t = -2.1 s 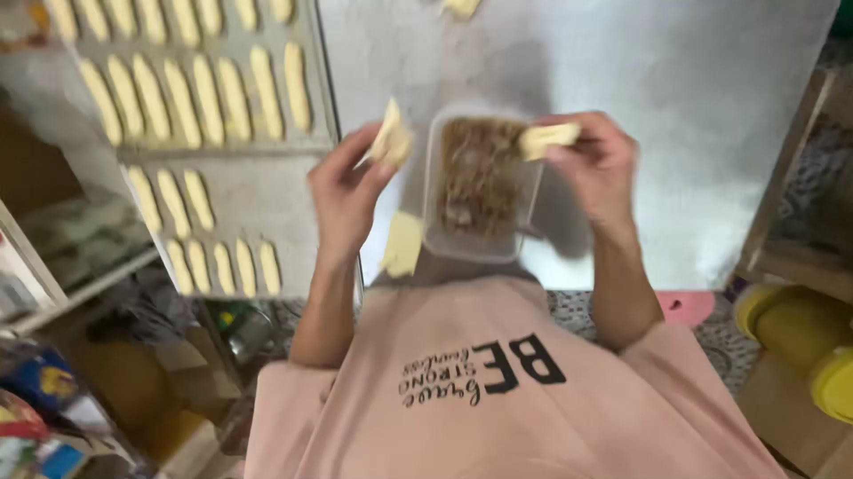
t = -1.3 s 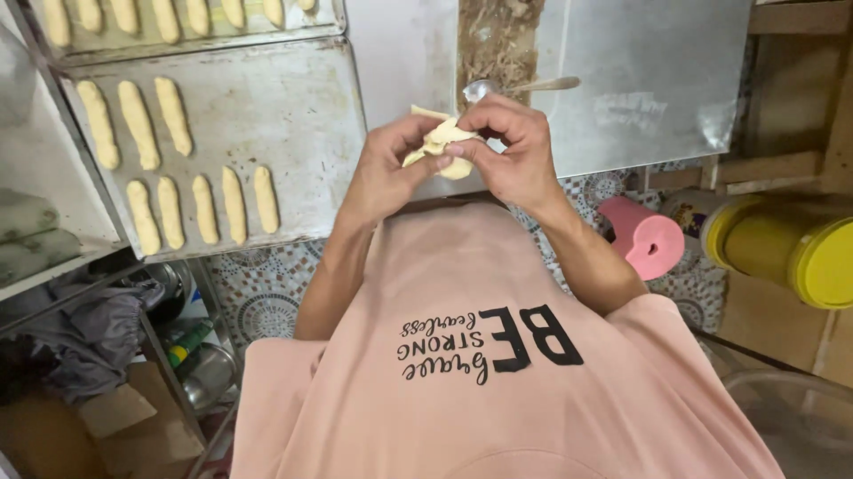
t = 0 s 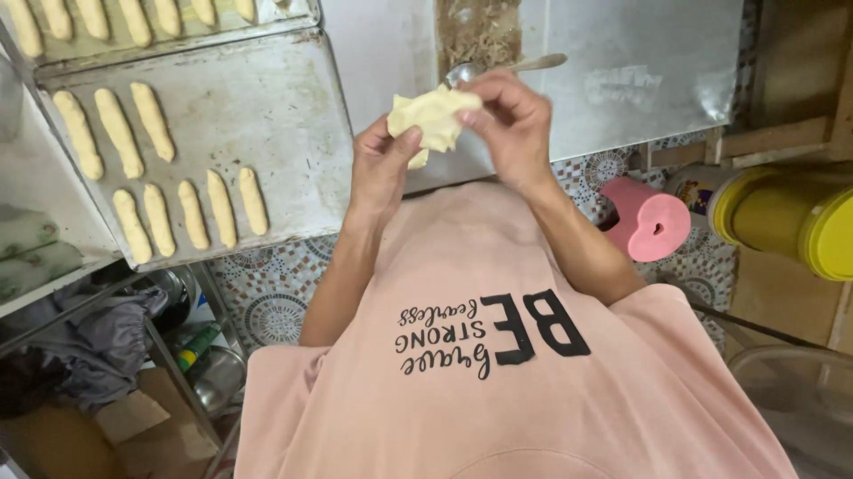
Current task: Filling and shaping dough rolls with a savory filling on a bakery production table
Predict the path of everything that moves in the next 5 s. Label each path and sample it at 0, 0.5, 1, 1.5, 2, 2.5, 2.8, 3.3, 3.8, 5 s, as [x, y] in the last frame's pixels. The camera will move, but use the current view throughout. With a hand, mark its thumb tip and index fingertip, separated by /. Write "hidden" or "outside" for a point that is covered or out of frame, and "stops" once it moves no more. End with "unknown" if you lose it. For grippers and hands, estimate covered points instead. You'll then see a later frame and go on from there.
pale dough piece: [432, 117] [434, 115] [462, 92] [443, 129] [491, 124] [487, 126] [481, 133] [497, 39] [488, 45] [385, 180]
metal spoon: [507, 68] [507, 68] [507, 68] [507, 68] [516, 17] [485, 51] [492, 87] [522, 56] [501, 53] [484, 69]
left hand: [416, 133]/[419, 114] [418, 103]/[418, 101] [462, 99]/[463, 98] [422, 136]/[428, 123] [492, 132]/[488, 131] [496, 122]/[487, 129] [489, 130]/[479, 135] [476, 37]/[488, 40] [481, 57]/[480, 35] [394, 173]/[388, 153]
right hand: [456, 110]/[463, 96] [440, 123]/[441, 85] [471, 94]/[480, 59] [481, 94]/[480, 71] [547, 9]/[536, 2] [517, 57]/[515, 50] [523, 63]/[518, 66] [569, 44]/[565, 47] [538, 41]/[535, 13] [400, 177]/[398, 159]

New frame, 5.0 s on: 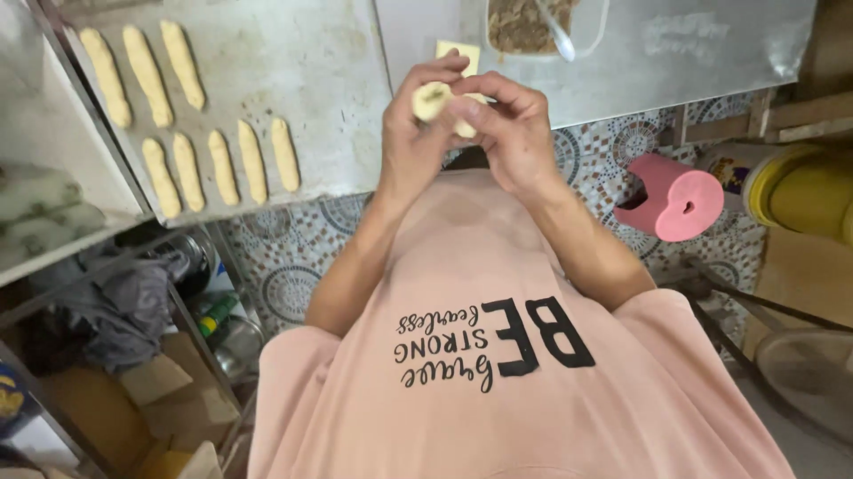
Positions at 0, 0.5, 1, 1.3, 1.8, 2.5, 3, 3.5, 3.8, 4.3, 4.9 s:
pale dough piece: [446, 106] [580, 65] [669, 56] [670, 26] outside hidden hidden hidden hidden hidden hidden
left hand: [460, 96]/[453, 73] [609, 93]/outside [682, 95]/outside [694, 71]/[707, 1] outside outside outside outside outside outside outside
right hand: [463, 104]/[460, 84] [587, 82]/[601, 51] outside outside outside outside outside outside outside outside outside

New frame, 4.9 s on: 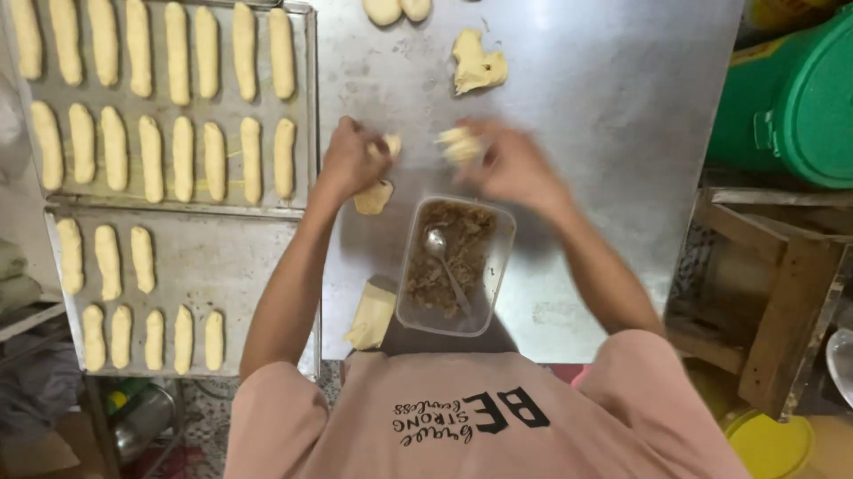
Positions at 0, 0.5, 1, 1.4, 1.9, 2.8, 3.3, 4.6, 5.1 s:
pale dough piece: [477, 64] [479, 71] [490, 171] [415, 337] [308, 368] [355, 399] [380, 389] [379, 361] [419, 347]
small pale dough piece: hidden hidden hidden hidden [396, 356] [407, 352] stops
metal spoon: [449, 270] [449, 270] [449, 270] [449, 270] [449, 270] [449, 270] [449, 270] [449, 263] [463, 253]
left hand: [395, 150]/[381, 141] [470, 66]/[473, 42] [499, 199]/[505, 167] [380, 377]/[372, 366] [286, 434]/[282, 403] [297, 450]/[314, 412] [360, 450]/[363, 425] [365, 392]/[370, 367] [408, 373]/[411, 361]
right hand: [466, 156]/[471, 117] [461, 80]/[495, 63] [521, 192]/[518, 153] [461, 366]/[478, 338] [405, 370]/[408, 352] [332, 477]/[322, 469] [365, 460]/[374, 440] [464, 294]/[464, 287] [469, 265]/[477, 265]

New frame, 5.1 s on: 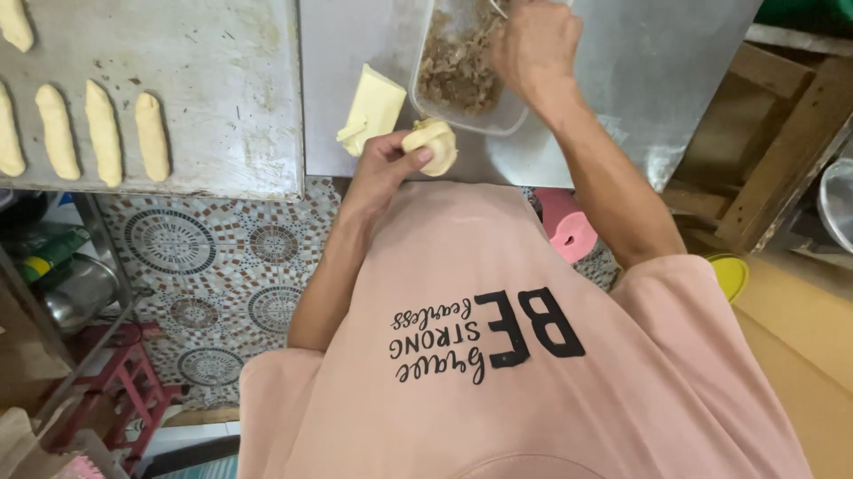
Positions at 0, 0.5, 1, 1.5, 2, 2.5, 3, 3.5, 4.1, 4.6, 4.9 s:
pale dough piece: [432, 145] [463, 145] [464, 146] [462, 145] [414, 119] [459, 57] [445, 111] [372, 174] [351, 192] [497, 206] [519, 217]
metal spoon: [498, 8] [491, 18] [483, 27] [480, 69] [512, 92] [497, 82] [496, 86] [501, 95] stops
left hand: [432, 153]/[432, 143] [469, 137]/[460, 147] [471, 137]/[457, 149] [470, 143]/[465, 144] [417, 115]/[415, 104] [478, 61]/[474, 49] [451, 130]/[462, 105] [376, 184]/[371, 151] [349, 212]/[349, 181] [558, 274]/[558, 224] [590, 244]/[583, 227]
right hand: [507, 24]/[517, 24] [510, 11]/outside [533, 54]/[523, 22] [496, 87]/[502, 93] [544, 107]/[546, 116] [546, 115]/[542, 111] [511, 113]/[527, 84] [391, 203]/[395, 170] [351, 232]/[366, 213] [554, 245]/[556, 231] [560, 253]/[569, 244]

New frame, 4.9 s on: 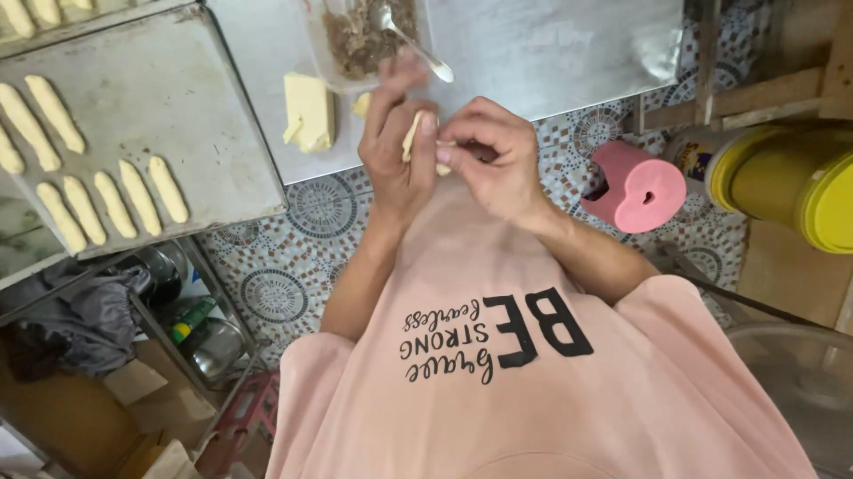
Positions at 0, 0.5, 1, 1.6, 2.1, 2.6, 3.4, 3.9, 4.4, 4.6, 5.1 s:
pale dough piece: [424, 141] [439, 149] [485, 126] [517, 109] outside hidden hidden hidden hidden hidden hidden
small pale dough piece: [363, 104] [363, 104] [363, 104] [363, 104] [357, 121] [245, 30] [209, 152] [192, 223] [193, 204] [197, 192] [196, 183]
left hand: [427, 117]/[437, 109] [455, 166]/[476, 87] [559, 96]/[560, 59] [357, 149]/[356, 131] [368, 134]/[357, 106] [233, 29]/[228, 30] [207, 178]/[200, 140] [168, 228]/[186, 233] [201, 210]/[191, 190] [176, 183]/[229, 158] [182, 184]/[187, 159]
right hand: [431, 150]/[435, 136] [458, 150]/[466, 115] [631, 72]/[638, 54] [513, 53]/[532, 34] outside unknown

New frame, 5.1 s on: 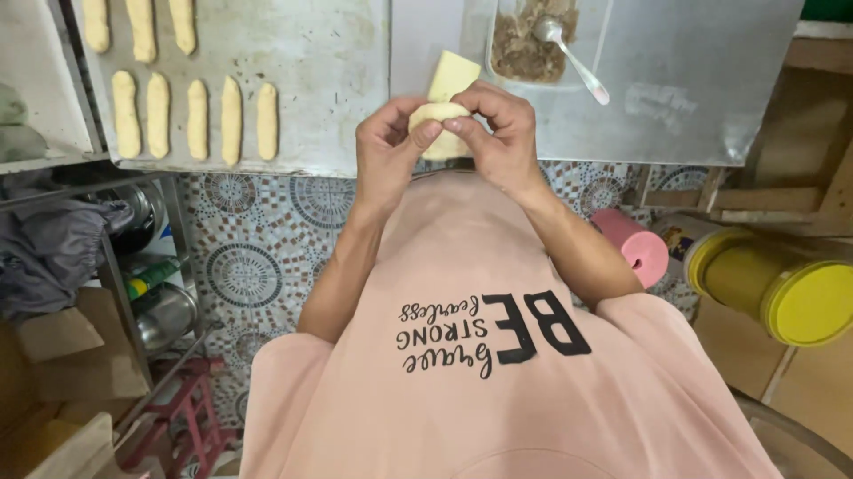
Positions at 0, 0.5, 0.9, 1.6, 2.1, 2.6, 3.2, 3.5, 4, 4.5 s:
small pale dough piece: [440, 129] [453, 118] [486, 120] [515, 110] [561, 102] [557, 98] [551, 98] [549, 102] [549, 102] [555, 97]
metal spoon: [572, 59] [572, 59] [572, 59] [565, 23] [568, 7] outside outside [545, 35] stops
left hand: [438, 125]/[433, 104] [413, 100]/[450, 110] [484, 120]/[481, 106] [517, 119]/[511, 107] [564, 85]/[570, 96] [564, 95]/[562, 104] stops
right hand: [447, 118]/[449, 119] [473, 139]/[453, 130] [499, 117]/[504, 99] [578, 56]/[576, 51] [595, 2]/outside outside [612, 3]/outside [588, 29]/[575, 27] [595, 41]/[579, 38] [597, 37]/[586, 41]

